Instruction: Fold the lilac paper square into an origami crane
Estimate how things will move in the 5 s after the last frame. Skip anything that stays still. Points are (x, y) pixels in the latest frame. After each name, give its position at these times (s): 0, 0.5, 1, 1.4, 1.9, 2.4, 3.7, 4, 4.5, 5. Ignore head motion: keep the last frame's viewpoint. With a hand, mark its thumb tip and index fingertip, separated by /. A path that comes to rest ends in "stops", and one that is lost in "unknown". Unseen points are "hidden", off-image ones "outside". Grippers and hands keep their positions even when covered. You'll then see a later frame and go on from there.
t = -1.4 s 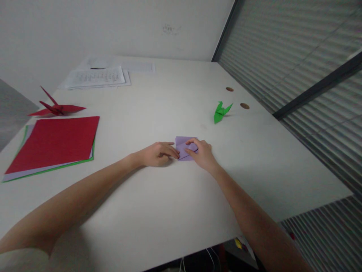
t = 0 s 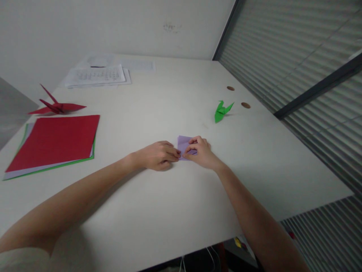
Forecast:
left hand: (170, 161)/(178, 166) (170, 160)/(180, 163) (178, 156)/(179, 160) (175, 160)/(178, 163) (170, 156)/(183, 156) (174, 160)/(182, 164) (174, 161)/(182, 165) (172, 161)/(181, 165) (171, 157)/(185, 160) (174, 160)/(182, 164)

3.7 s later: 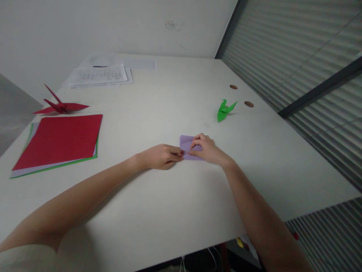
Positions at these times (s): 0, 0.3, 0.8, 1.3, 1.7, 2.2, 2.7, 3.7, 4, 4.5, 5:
left hand: (177, 160)/(185, 165) (175, 160)/(183, 164) (173, 156)/(187, 160) (176, 159)/(185, 164) (178, 160)/(183, 165) (178, 160)/(181, 166) (171, 154)/(187, 151) (178, 161)/(187, 161) (178, 161)/(187, 162) (181, 164)/(190, 160) (187, 168)/(194, 158)
right hand: (188, 152)/(190, 150) (190, 151)/(191, 150) (189, 151)/(190, 150) (189, 151)/(191, 149) (189, 149)/(192, 148) (188, 149)/(192, 147) (188, 148)/(192, 147) (197, 145)/(201, 147) stops

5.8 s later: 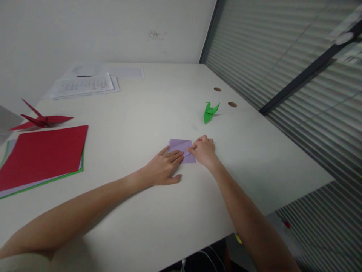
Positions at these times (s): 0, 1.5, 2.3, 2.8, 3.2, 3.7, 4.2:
folded lilac paper: (182, 150) (181, 150) (182, 155) (181, 163) stops
left hand: (180, 176)/(185, 158) (179, 176)/(184, 159) (178, 180)/(183, 166) (179, 176)/(175, 169) (176, 172)/(177, 163) (175, 169)/(177, 162) (176, 170)/(176, 157)
right hand: (187, 148)/(191, 151) (185, 166)/(185, 155) (179, 178)/(179, 163) (185, 156)/(185, 149) (182, 155)/(181, 152) (183, 155)/(181, 152) (183, 156)/(184, 139)

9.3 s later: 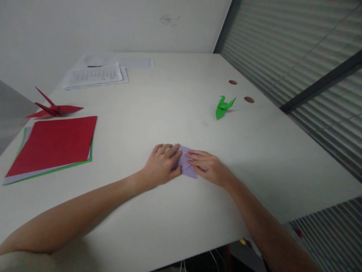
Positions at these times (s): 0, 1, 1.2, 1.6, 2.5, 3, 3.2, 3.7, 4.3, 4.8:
left hand: (180, 165)/(182, 152) (183, 164)/(184, 154) (184, 164)/(184, 153) (184, 164)/(188, 154) (183, 165)/(187, 154) (183, 165)/(187, 153) (184, 165)/(186, 153) (181, 164)/(185, 154) (171, 152)/(174, 145) (173, 165)/(176, 165)
right hand: (193, 164)/(184, 163) (194, 165)/(183, 164) (194, 165)/(183, 164) (195, 168)/(183, 163) (184, 183)/(190, 163) (186, 178)/(187, 160) (190, 182)/(191, 165) (186, 178)/(184, 164) (190, 176)/(185, 168) (193, 171)/(187, 168)

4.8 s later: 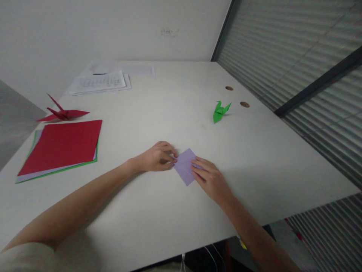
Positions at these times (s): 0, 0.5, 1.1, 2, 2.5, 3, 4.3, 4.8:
folded lilac paper: (188, 166) (190, 161) (187, 152) (185, 155) stops
left hand: (173, 165)/(177, 166) (178, 163)/(177, 165) (167, 166)/(181, 163) (171, 170)/(183, 171) (173, 175)/(187, 176) stops
right hand: (193, 171)/(187, 169) (191, 161)/(188, 155) (183, 156)/(184, 149) (184, 155)/(185, 148) (186, 150)/(186, 149) stops

